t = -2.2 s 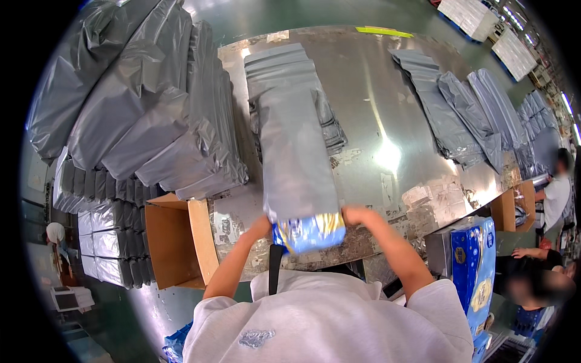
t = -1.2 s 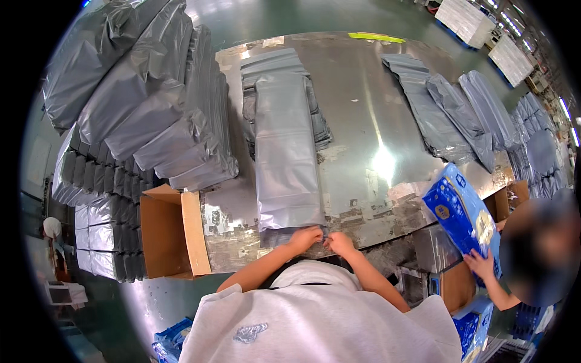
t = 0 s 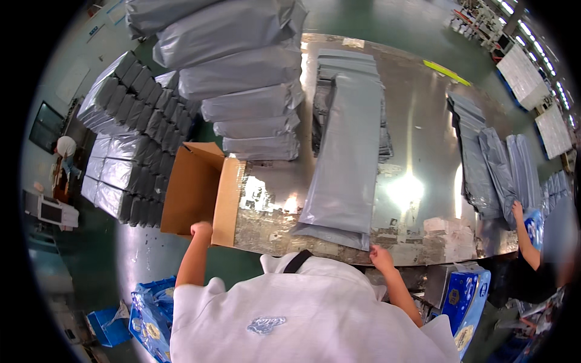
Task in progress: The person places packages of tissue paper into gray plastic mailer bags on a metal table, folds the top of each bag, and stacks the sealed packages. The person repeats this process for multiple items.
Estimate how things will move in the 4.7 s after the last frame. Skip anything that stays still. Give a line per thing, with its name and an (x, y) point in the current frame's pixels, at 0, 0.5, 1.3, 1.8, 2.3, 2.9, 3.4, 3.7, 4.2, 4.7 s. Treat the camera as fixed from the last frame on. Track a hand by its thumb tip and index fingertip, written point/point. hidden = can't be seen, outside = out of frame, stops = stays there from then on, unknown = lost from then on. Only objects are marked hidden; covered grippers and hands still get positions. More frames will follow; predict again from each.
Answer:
gray plastic mailer bag: (346, 163) (345, 153) (344, 132) (359, 108) outside hidden outside stops
blue tissue paper pack: (466, 307) (466, 307) (466, 307) (466, 307) (466, 307) (466, 307) (456, 324) (457, 293) (403, 150) (360, 114)
left hand: (208, 234)/(207, 232) (296, 216)/(313, 212) (307, 170)/(308, 170) (324, 161)/(315, 145) (115, 85)/(123, 61) outside (272, 190)/(270, 171) (298, 199)/(301, 187) (358, 192)/(357, 183) (340, 170)/(335, 169)
right hand: (375, 254)/(373, 247) (367, 228)/(356, 221) (367, 178)/(364, 179) (390, 176)/(382, 166) (446, 31)/(395, 7) outside (454, 265)/(461, 264) (449, 255)/(450, 255) (374, 87)/(374, 83) (394, 160)/(387, 162)

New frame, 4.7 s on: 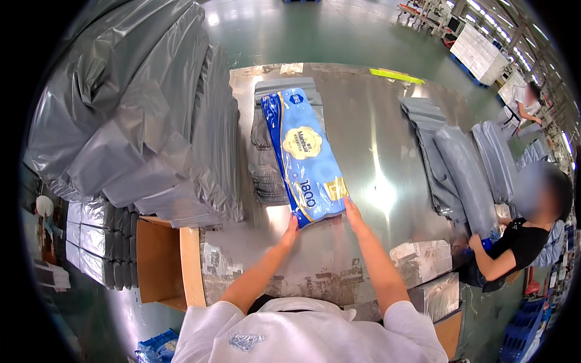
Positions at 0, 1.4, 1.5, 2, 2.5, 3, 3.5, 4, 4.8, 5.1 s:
blue tissue paper pack: (304, 154) (298, 218) (298, 218) (298, 218) (298, 218) (306, 293) hidden hidden hidden hidden
gray plastic mailer bag: (267, 159) (289, 125) (290, 123) (289, 134) (289, 144) (297, 210) (294, 198) (295, 200) (292, 201) (293, 195)
left hand: (293, 218)/(290, 215) (269, 136)/(268, 132) (267, 139)/(268, 134) (260, 151)/(259, 149) (261, 182)/(260, 184) (268, 300)/(271, 296) (255, 292)/(251, 291) (320, 279)/(320, 273) (245, 266)/(258, 257) (257, 269)/(269, 261)
right hand: (347, 197)/(342, 198) (319, 131)/(320, 131) (318, 132)/(319, 132) (320, 147)/(321, 143) (322, 178)/(324, 179) (327, 290)/(329, 287) (331, 288)/(335, 288) (325, 278)/(319, 278) (344, 263)/(326, 254) (336, 266)/(324, 264)

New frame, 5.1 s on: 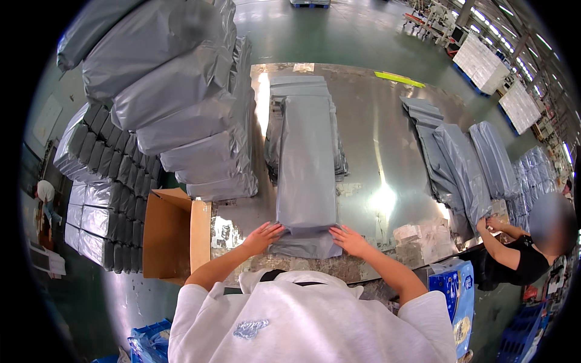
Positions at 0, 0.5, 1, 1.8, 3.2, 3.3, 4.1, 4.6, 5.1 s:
gray plastic mailer bag: (307, 172) (301, 162) (312, 150) (293, 26) hidden hidden hidden hidden hidden
left hand: (268, 243)/(281, 235) (271, 208)/(275, 213) (292, 187)/(288, 180) (151, 254)/(126, 129) (242, 244)/(242, 233) (248, 249)/(249, 241) (306, 344)/(309, 345) (295, 342)/(291, 351) (286, 333)/(285, 349)
right hand: (344, 243)/(333, 240) (333, 210)/(333, 216) (344, 188)/(335, 190) (408, 160)/(374, 121) (424, 256)/(429, 250) (417, 258)/(423, 248) (266, 259)/(258, 258) (238, 290)/(233, 294) (244, 285)/(242, 288)

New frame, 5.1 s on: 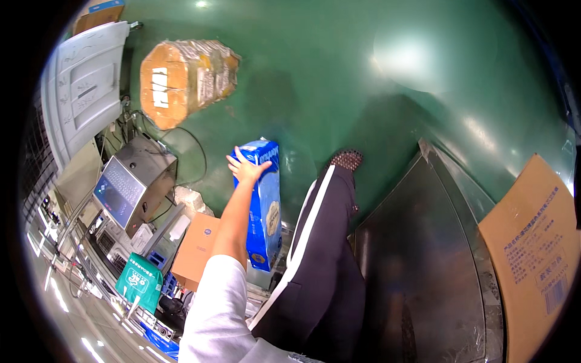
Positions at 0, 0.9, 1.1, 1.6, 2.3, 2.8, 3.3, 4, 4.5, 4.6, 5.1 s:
blue tissue paper pack: (261, 204) (192, 361) hidden hidden outside outside outside outside stops
left hand: (269, 164)/(233, 148) (211, 354)/(162, 345) unknown
right hand: outside outside outside outside outside outside/(380, 357) outside outside (426, 356)/(426, 355) (426, 355)/(427, 354) outside

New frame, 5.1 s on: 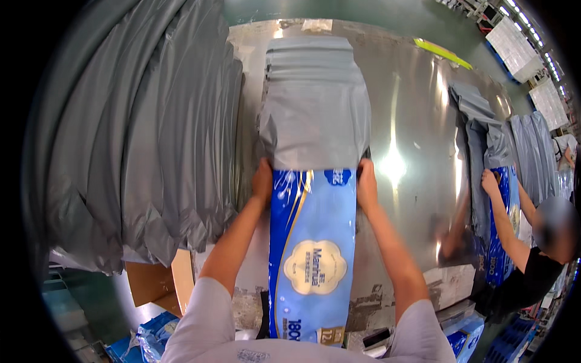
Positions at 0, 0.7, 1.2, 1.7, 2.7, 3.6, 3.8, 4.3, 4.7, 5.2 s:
gray plastic mailer bag: (314, 129) (316, 216) (316, 233) (310, 218) (319, 210) (313, 209) (315, 193) (318, 181) (315, 217) hidden
left hand: (269, 167)/(268, 161) (273, 307)/(270, 306) (270, 320)/(268, 318) (259, 301)/(256, 306) (210, 271)/(214, 273) (254, 289)/(265, 281) (252, 271)/(255, 266) (270, 236)/(279, 229) (246, 309)/(237, 244) unknown
right hand: (360, 172)/(360, 169) (351, 311)/(354, 311) (341, 326)/(344, 324) (346, 310)/(353, 313) (346, 305)/(341, 303) (352, 302)/(343, 293) (355, 282)/(353, 276) (349, 244)/(342, 235) (357, 303)/(348, 274) unknown

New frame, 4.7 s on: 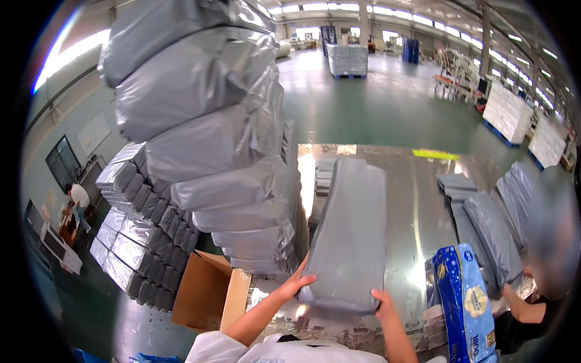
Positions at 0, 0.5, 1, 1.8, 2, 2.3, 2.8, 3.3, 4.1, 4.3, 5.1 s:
gray plastic mailer bag: (172, 27) (172, 27) (172, 27) (183, 25) (250, 32) (250, 32) (250, 32) (250, 32) hidden hidden hidden
gray plastic mailer bag: (350, 238) (286, 184) (128, 17) (135, 8) hidden hidden hidden hidden hidden hidden hidden
blue tissue paper pack: (465, 304) (465, 304) (465, 304) (465, 304) (465, 304) (465, 304) (456, 295) (411, 293) (340, 278) stops
gray plastic mailer bag: hidden hidden (347, 233) (347, 233) (347, 233) (347, 233) (347, 233) (347, 233) (347, 233) (345, 206) (344, 205)
left hand: (315, 277)/(309, 256) (223, 347)/(127, 281) unknown
right hand: (373, 292)/(367, 282) (454, 270)/(440, 224) unknown

